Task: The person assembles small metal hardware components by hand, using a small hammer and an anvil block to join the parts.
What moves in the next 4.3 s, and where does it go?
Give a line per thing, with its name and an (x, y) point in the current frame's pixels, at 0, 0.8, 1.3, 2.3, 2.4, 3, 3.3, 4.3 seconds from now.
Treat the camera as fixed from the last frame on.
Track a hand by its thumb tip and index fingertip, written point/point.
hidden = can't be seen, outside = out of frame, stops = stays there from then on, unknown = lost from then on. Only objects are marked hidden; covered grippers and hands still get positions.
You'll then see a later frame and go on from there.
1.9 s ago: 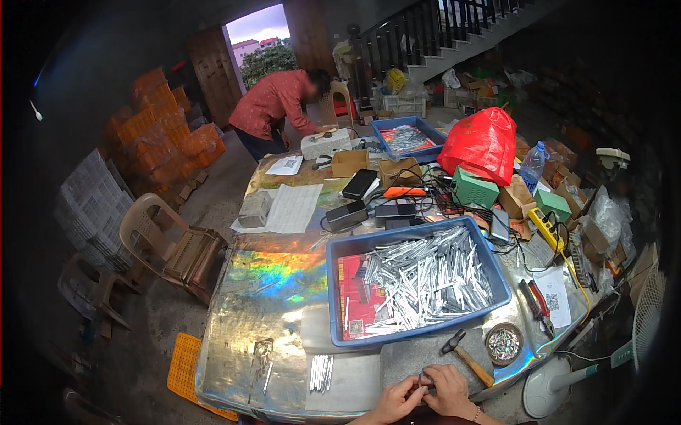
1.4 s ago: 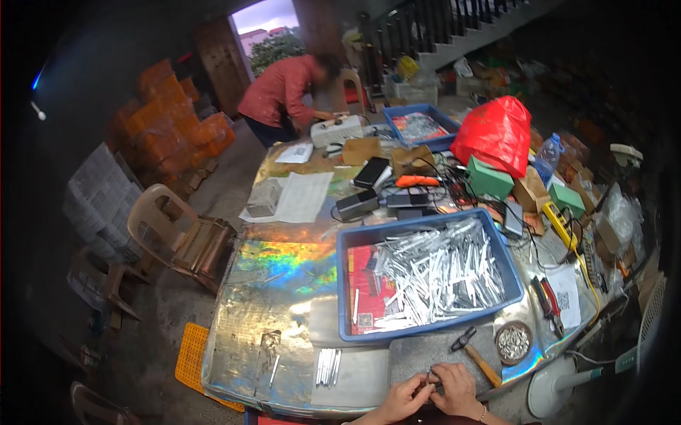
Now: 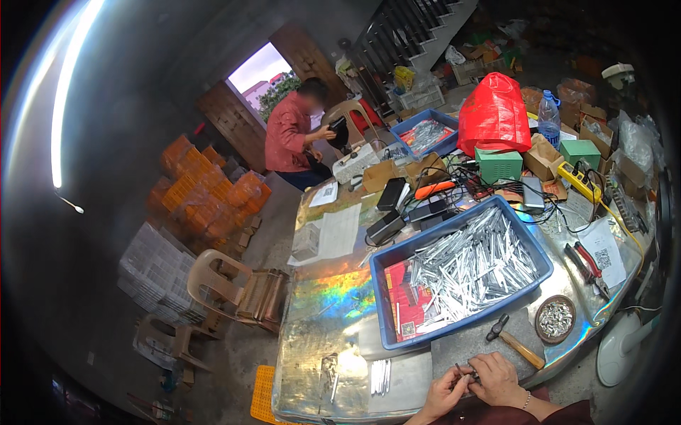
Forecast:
right hand: (471, 382)/(473, 362) (470, 383)/(473, 364) (470, 383)/(473, 364) (471, 385)/(474, 365) (471, 385)/(474, 365) (471, 383)/(474, 363) (471, 384)/(474, 363) outside

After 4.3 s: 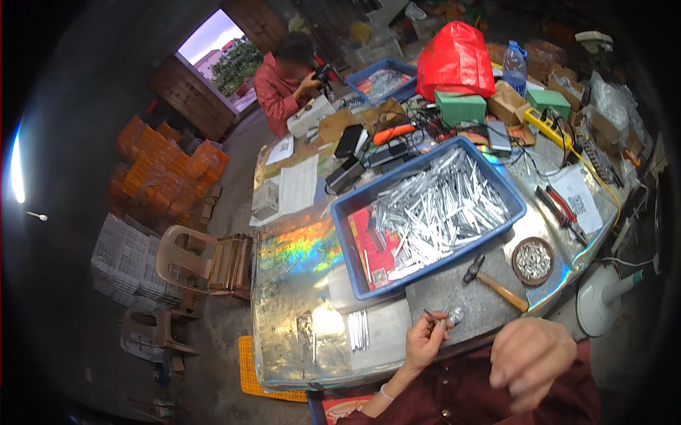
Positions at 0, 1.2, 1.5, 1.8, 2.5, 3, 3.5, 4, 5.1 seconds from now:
thin silver metal strip: (434, 318) (436, 320) (427, 325) (423, 326) (420, 328) (421, 327) (421, 328) (422, 327) (416, 333)
left hand: (443, 323)/(444, 315) (440, 328)/(442, 319) (427, 330)/(428, 323) (421, 333)/(423, 327) stops
right hand: (509, 401)/(510, 386) (462, 327)/(461, 316) (457, 332)/(454, 321) (463, 330)/(458, 324) (454, 336)/(449, 326) stops

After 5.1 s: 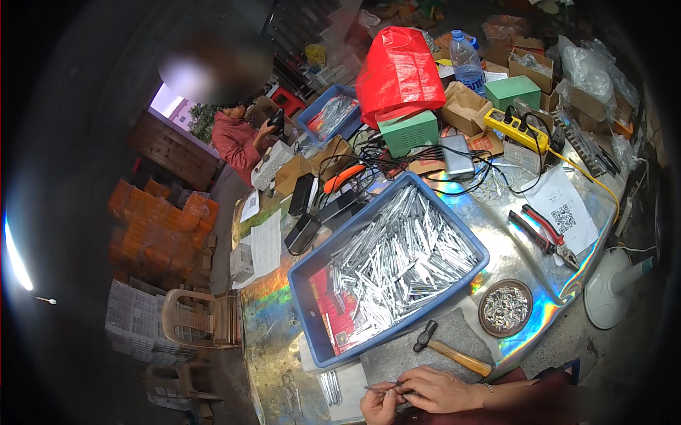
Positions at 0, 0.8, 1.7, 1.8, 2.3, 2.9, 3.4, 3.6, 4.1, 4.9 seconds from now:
thin silver metal strip: (381, 389) (384, 390) (389, 386) (391, 387) (392, 383) stops
left hand: (387, 390)/(389, 384) (390, 389)/(390, 382) (400, 387)/(400, 380) (400, 387)/(401, 379) (400, 383)/(402, 376) stops

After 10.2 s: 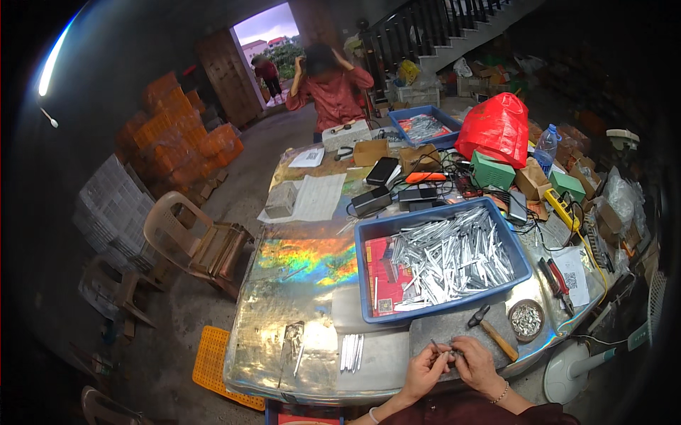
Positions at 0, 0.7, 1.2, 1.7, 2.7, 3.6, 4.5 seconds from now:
thin silver metal strip: (437, 348) (440, 351) (438, 352) (437, 352) (442, 348) (413, 332) (426, 329)
left hand: (445, 355)/(448, 348) (446, 359)/(450, 350) (444, 359)/(448, 351) (443, 359)/(446, 351) (447, 356)/(451, 348) (417, 332)/(423, 329) (431, 339)/(437, 333)

